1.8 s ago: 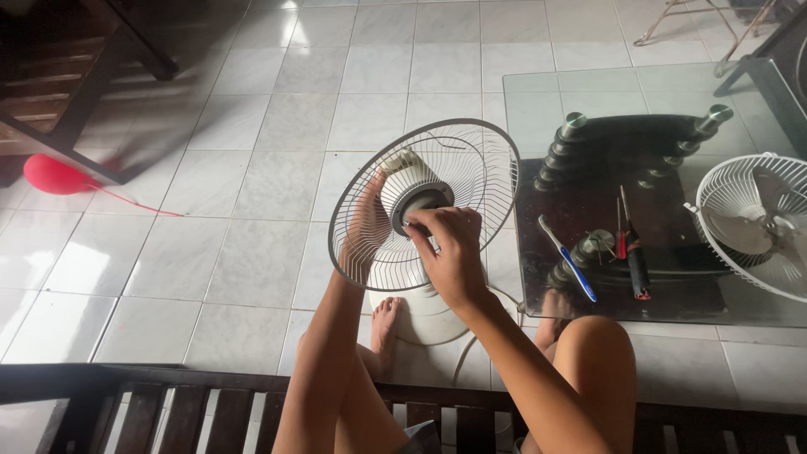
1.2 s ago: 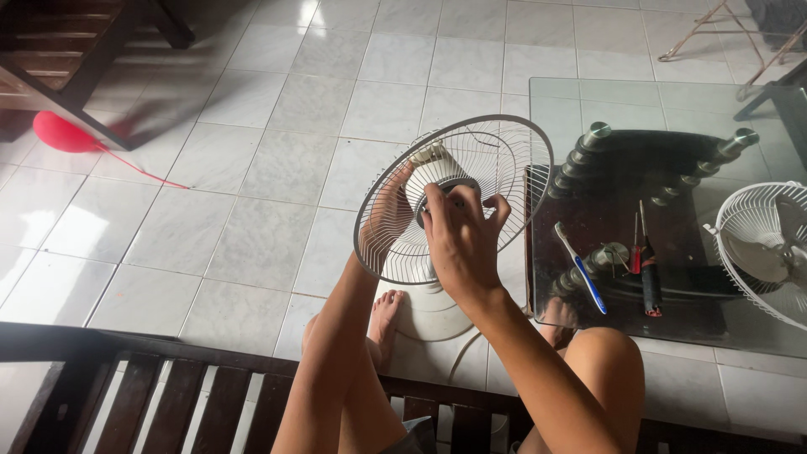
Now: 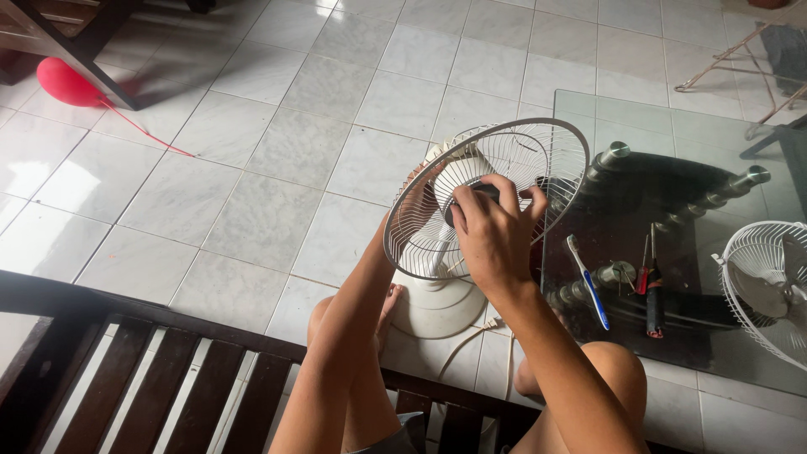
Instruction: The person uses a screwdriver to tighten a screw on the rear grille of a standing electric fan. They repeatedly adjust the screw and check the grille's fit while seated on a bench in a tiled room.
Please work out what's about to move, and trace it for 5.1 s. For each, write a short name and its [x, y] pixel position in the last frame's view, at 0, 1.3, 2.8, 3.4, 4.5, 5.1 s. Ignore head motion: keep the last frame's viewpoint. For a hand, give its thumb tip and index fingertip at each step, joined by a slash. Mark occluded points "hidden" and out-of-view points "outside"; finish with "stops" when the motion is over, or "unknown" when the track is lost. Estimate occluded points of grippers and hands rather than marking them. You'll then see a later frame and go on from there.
large black and yellow screwdriver: [654, 290] [654, 290] [583, 348] [499, 354] [460, 318] [460, 310]
small metal screw: hidden [511, 292] [454, 252] [451, 261] [435, 221] [435, 212]
left hand: [442, 163]/[450, 158] [493, 305]/[497, 290] [446, 253]/[452, 251] [445, 258]/[454, 260] [432, 237]/[432, 217] [436, 241]/[430, 206]
right hand: [455, 208]/[456, 196] [524, 300]/[535, 299] [592, 385]/[584, 360] [510, 393]/[515, 357] [452, 373]/[462, 322] [449, 359]/[452, 308]

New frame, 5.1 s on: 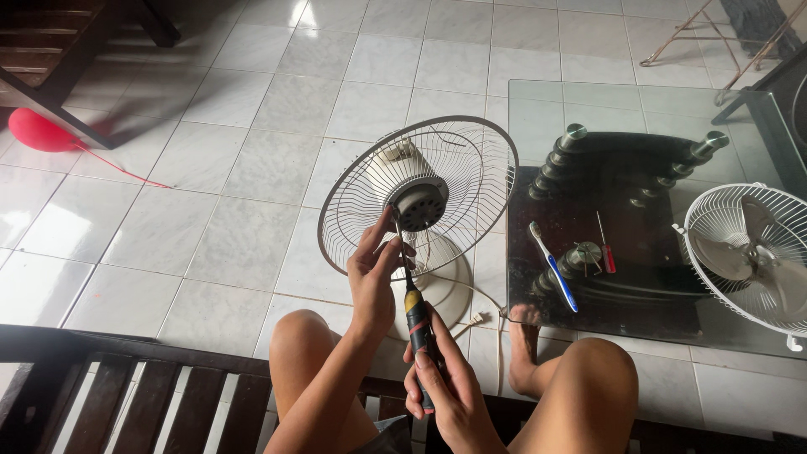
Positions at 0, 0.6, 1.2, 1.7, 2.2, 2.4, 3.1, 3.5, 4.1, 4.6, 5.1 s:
left hand: [398, 243]/[391, 209] [397, 243]/[388, 207] [399, 243]/[387, 206] [402, 244]/[389, 205] [401, 238]/[388, 206] [402, 236]/[389, 206] [403, 244]/[403, 224] [408, 242]/[404, 225] [401, 236]/[408, 226] [402, 235]/[410, 226] [408, 238]/[416, 230]
right hand: [419, 359]/[421, 308] [417, 354]/[420, 304] [422, 348]/[415, 305] [442, 340]/[418, 311] [455, 329]/[412, 316] [423, 351]/[422, 310] [457, 331]/[421, 315] [431, 354]/[429, 318] [426, 368]/[443, 322] [424, 381]/[456, 353] [437, 380]/[466, 356]

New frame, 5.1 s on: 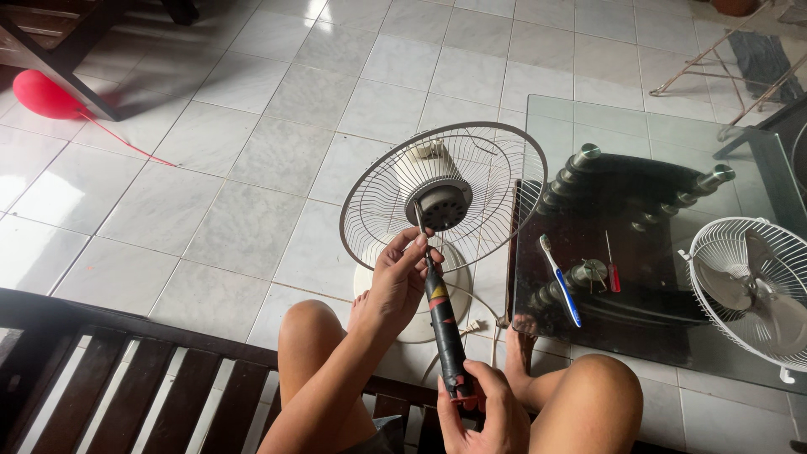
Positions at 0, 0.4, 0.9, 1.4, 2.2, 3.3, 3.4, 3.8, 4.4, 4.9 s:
left hand: [421, 239]/[428, 232] [419, 238]/[433, 240] [426, 240]/[437, 244] [429, 244]/[440, 244] [432, 243]/[444, 245] [422, 237]/[435, 243] stops
right hand: [438, 382]/[470, 361] [440, 377]/[478, 363] [624, 368]/[677, 355] [623, 377]/[666, 363] [486, 374]/[455, 347] [440, 370]/[437, 340] [445, 374]/[434, 346] [436, 366]/[436, 339] [448, 362]/[436, 339] [443, 358]/[434, 329]

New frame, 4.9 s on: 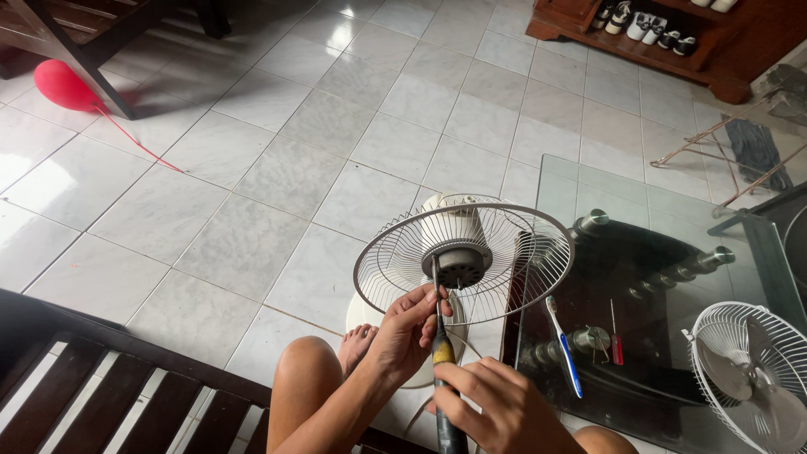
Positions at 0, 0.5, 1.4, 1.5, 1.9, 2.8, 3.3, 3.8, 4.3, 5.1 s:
left hand: [430, 290]/[442, 295] [428, 288]/[439, 290] [429, 296]/[443, 301] [429, 298]/[442, 301] [434, 307]/[443, 312] [432, 304]/[441, 308] [431, 301]/[442, 306] stops
right hand: [443, 419]/[438, 387] [442, 425]/[433, 379] [437, 412]/[439, 387] [430, 415]/[439, 387] [445, 431]/[429, 412] [442, 430]/[427, 405] [433, 424]/[436, 394] [440, 431]/[438, 405] [448, 428]/[434, 400] [436, 409]/[432, 381]

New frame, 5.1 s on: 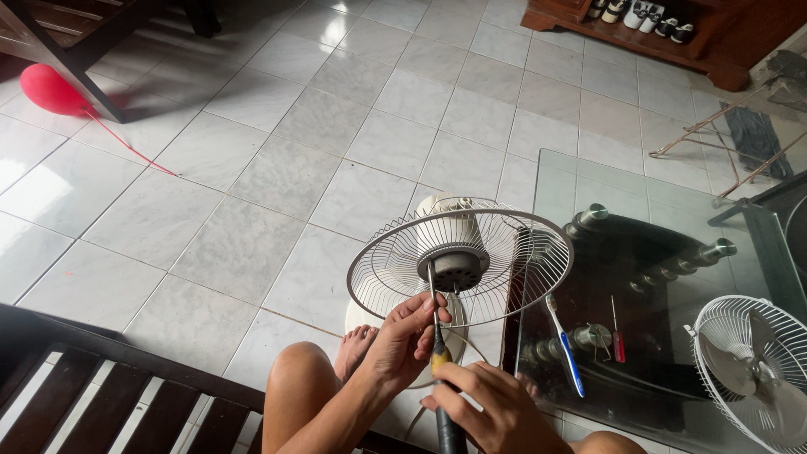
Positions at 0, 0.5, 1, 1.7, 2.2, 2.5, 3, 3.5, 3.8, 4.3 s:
right hand: [436, 413]/[432, 385] [445, 410]/[435, 382] [442, 423]/[433, 393] [447, 414]/[440, 387] [447, 415]/[442, 385] [449, 421]/[432, 388] [449, 422]/[427, 387] [442, 405]/[439, 378] [445, 417]/[427, 378] [456, 404]/[437, 374]

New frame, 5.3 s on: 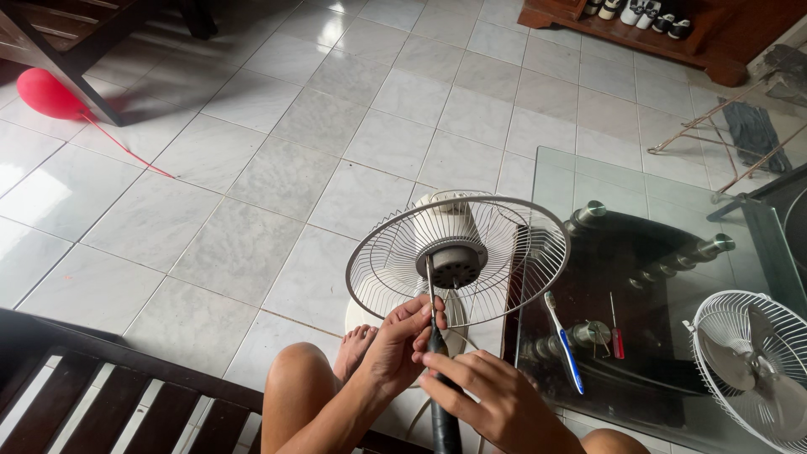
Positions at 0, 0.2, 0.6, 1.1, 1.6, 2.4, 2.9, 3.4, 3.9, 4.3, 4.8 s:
large black and yellow screwdriver: [438, 351] [438, 351] [435, 355] [442, 369] [441, 369] [429, 365] [433, 368] [443, 370] [454, 367] [460, 363] [468, 360]
white electric fan with rear wire grille: [451, 260] [451, 260] [451, 260] [451, 260] [444, 258] [441, 259] [435, 257] [442, 260] [449, 262] stops
left hand: [427, 304]/[437, 307] [426, 303]/[436, 309] [424, 299]/[435, 305] [429, 309]/[437, 303] [384, 234]/[380, 190] [355, 248]/[374, 210] [351, 255]/[364, 233] [359, 258]/[381, 233] [376, 260]/[395, 239] [373, 258]/[391, 234] [380, 261]/[398, 242]
right hand: [448, 417]/[430, 376] [448, 400]/[426, 371] [446, 394]/[423, 367] [453, 431]/[456, 383] [438, 415]/[461, 379] [423, 424]/[450, 384] [427, 422]/[457, 381] [441, 421]/[466, 386] [452, 415]/[475, 390] [465, 410]/[476, 396] [471, 409]/[492, 371]

